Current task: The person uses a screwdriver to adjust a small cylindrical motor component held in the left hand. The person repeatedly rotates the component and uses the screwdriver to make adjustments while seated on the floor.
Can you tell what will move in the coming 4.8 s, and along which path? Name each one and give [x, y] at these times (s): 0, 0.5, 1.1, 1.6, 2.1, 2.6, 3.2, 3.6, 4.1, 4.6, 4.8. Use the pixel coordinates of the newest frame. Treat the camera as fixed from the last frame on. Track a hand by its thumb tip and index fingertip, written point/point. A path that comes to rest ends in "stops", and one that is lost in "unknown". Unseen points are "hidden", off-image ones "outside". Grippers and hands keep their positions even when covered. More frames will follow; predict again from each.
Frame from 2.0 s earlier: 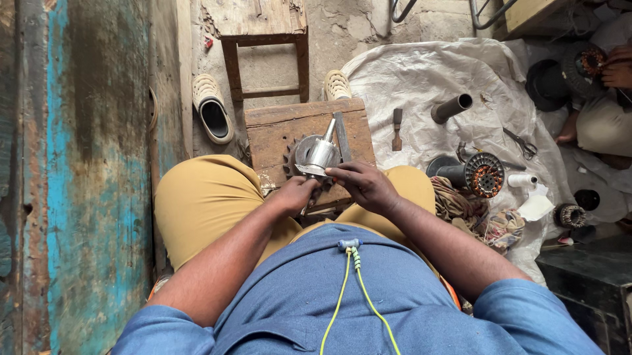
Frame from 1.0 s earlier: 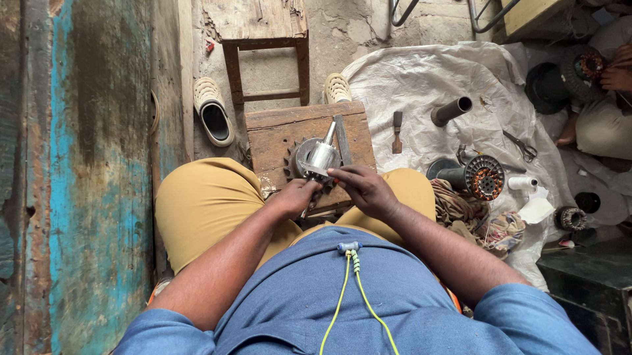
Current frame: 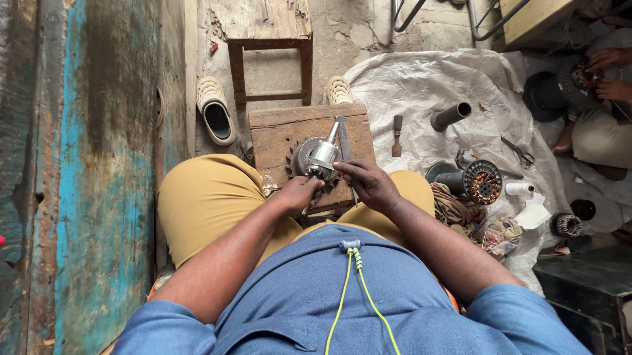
black and orange utility knife: [346, 173] [356, 163] [350, 171] [348, 176] [373, 186] [355, 187] [345, 212] [349, 221] [373, 214] [400, 197] [397, 192]
left hand: [322, 183]/[319, 198] [323, 183]/[319, 198] [321, 182]/[319, 198] [312, 179]/[315, 191] [319, 173]/[300, 180] [337, 191]/[332, 176] [337, 220]/[335, 214] [331, 220]/[332, 213] [279, 169]/[279, 173] [207, 129]/[275, 125] [234, 131]/[275, 131]
right hand: [345, 177]/[335, 163] [353, 168]/[345, 156] [349, 174]/[340, 161] [350, 181]/[341, 165] [376, 186]/[373, 174] [358, 198]/[352, 190] [349, 220]/[341, 213] [353, 226]/[347, 226] [376, 218]/[369, 216] [405, 191]/[396, 183] [403, 185]/[395, 166]

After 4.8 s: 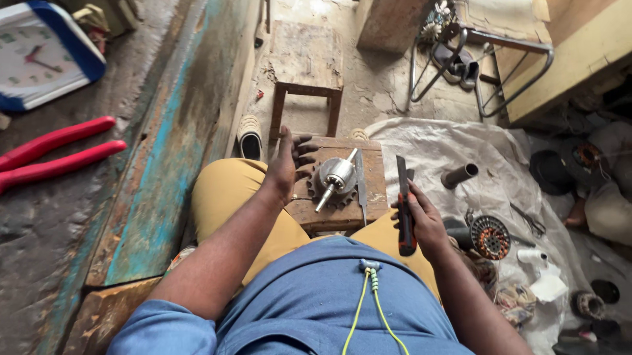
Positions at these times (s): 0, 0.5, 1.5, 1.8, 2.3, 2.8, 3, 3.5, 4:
black and orange utility knife: [405, 205] [389, 205] [358, 184] [355, 187] [359, 182] [357, 182] [360, 183] [363, 181] [358, 189]
left hand: [283, 130]/[311, 140] [322, 172]/[331, 198] [330, 181]/[336, 204] [332, 184]/[334, 204] [330, 180]/[328, 203] stops
right hand: [411, 198]/[405, 184] [374, 200]/[369, 185] [350, 188]/[343, 174] [349, 189]/[341, 174] [355, 187]/[348, 172] stops

